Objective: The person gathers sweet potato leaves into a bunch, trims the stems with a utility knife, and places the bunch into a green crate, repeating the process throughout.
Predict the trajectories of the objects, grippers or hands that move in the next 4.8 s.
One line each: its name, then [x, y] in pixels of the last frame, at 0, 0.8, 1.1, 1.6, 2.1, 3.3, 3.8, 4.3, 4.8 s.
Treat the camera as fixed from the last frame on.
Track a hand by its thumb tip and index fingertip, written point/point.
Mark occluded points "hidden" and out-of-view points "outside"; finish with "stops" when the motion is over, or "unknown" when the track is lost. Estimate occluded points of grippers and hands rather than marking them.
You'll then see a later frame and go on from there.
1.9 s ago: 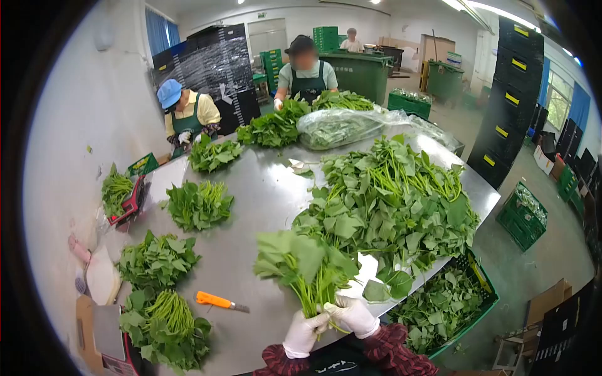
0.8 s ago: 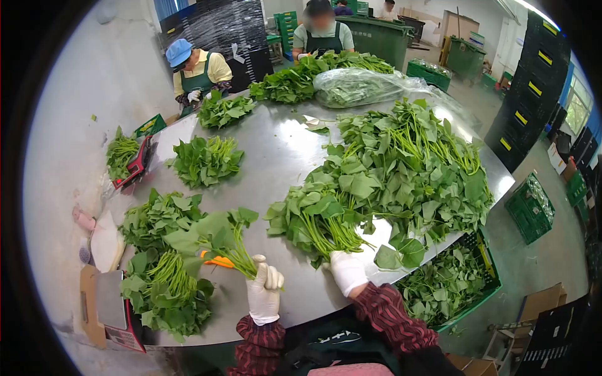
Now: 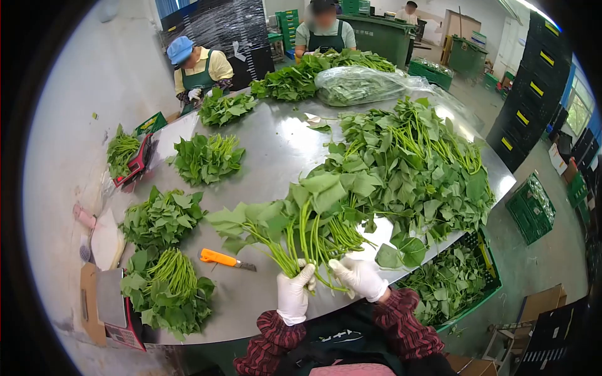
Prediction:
bunch of sweet potato leaves: [275, 232] [291, 234] [231, 237] [280, 234] [245, 236] [272, 238] [272, 243] [281, 244] [280, 243]
small leafy sprig: hidden [418, 246] [496, 235] hidden hidden hidden hidden hidden hidden
left hand: [311, 264]/[310, 264] [318, 268]/[315, 267] [268, 253]/[272, 252] [302, 267]/[311, 264] [283, 267]/[295, 267] [304, 261]/[303, 261] [298, 266]/[295, 254] [309, 270]/[309, 268] [303, 267]/[307, 269]
right hand: [328, 268]/[339, 275] [391, 268]/[384, 270] [461, 250]/[476, 251] [331, 272]/[327, 285] [393, 241]/[387, 251] [319, 264]/[325, 265] [446, 218]/[442, 219] [328, 275]/[329, 276] [307, 266]/[311, 272]

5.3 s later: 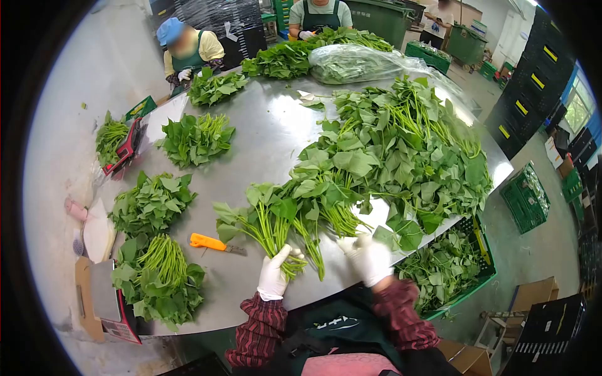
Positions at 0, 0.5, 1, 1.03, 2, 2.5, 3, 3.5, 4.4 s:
bunch of sweet potato leaves: [262, 221] [260, 220] [273, 224] [273, 226] [264, 224] [230, 218] [266, 220] [235, 211] [262, 226]
left hand: [286, 248]/[291, 247] [290, 252]/[292, 248] [301, 251]/[307, 246] [300, 250]/[307, 247] [298, 258]/[303, 249] [262, 255]/[266, 249] [300, 252]/[300, 249] [267, 249]/[268, 244] [300, 260]/[292, 255]
right hand: [341, 244]/[359, 246] [316, 256]/[318, 263] [325, 253]/[325, 254] [329, 253]/[329, 254] [308, 275]/[314, 279] [336, 244]/[347, 242] [331, 258]/[331, 263] [380, 235]/[383, 227] [391, 237]/[391, 237]

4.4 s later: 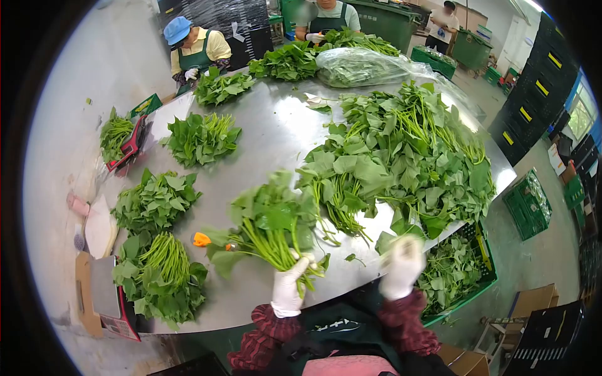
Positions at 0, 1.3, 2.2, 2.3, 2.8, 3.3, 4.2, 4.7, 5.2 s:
bunch of sweet potato leaves: [268, 227] [269, 220] [249, 221] [249, 222] [274, 222] [252, 220] [281, 220] [283, 219] [277, 218]
left hand: [305, 262]/[297, 257] [312, 260]/[309, 251] [285, 249]/[282, 237] [285, 248]/[281, 236] [307, 260]/[304, 249] [275, 250]/[276, 238] [321, 252]/[316, 245] [310, 247]/[307, 240] [315, 252]/[311, 243]
right hand: [396, 241]/[396, 241] [315, 265]/[323, 260] [415, 220]/[413, 229] [420, 220]/[421, 224] [323, 265]/[326, 269] [368, 225]/[379, 220] [322, 256]/[334, 261] [366, 237]/[368, 240] [341, 241]/[342, 243]

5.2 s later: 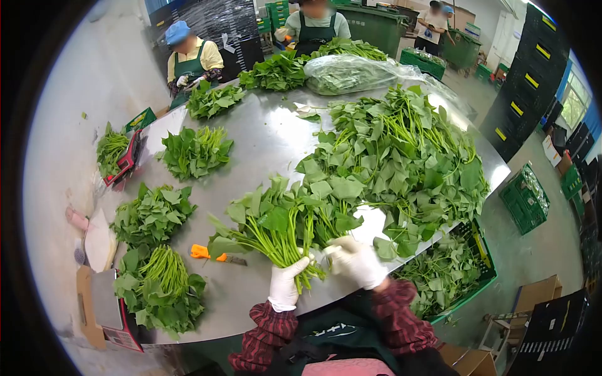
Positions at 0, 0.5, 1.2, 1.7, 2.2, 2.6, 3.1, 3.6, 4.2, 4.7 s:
bunch of sweet potato leaves: [268, 227] [270, 231] [266, 230] [244, 228] [246, 230] [249, 232] [251, 230] [174, 178] [257, 230] [277, 232]
left hand: [306, 259]/[302, 251] [306, 259]/[301, 252] [299, 258]/[298, 250] [272, 262]/[265, 240] [253, 258]/[251, 247] [255, 260]/[255, 249] [258, 259]/[259, 248] [181, 218]/[185, 195] [292, 264]/[287, 251] [307, 274]/[304, 261]
right hand: [330, 247]/[333, 250] [317, 249]/[327, 255] [319, 258]/[322, 268] [367, 230]/[374, 241] [362, 226]/[373, 222] [286, 268]/[308, 272] [285, 272]/[298, 268] [295, 268]/[298, 268] [299, 273]/[305, 273] [315, 276]/[316, 273]

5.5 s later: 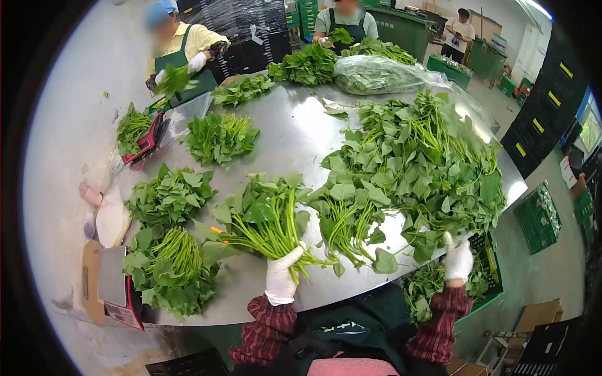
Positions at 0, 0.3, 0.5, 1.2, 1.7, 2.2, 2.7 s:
bunch of sweet potato leaves: [263, 221] [280, 223] [289, 226] [275, 221] [283, 229] [248, 215] [285, 233]
left hand: [299, 250]/[295, 239] [318, 257]/[315, 243] [321, 266]/[323, 254] [249, 246]/[247, 233] [256, 248]/[256, 237] [281, 253]/[282, 243] [312, 266]/[316, 251]
right hand: [443, 234]/[448, 242] [333, 272]/[343, 263] [327, 278]/[335, 275] [344, 273]/[350, 270] [345, 272]/[353, 274] [327, 276]/[339, 261] [304, 289]/[314, 263]

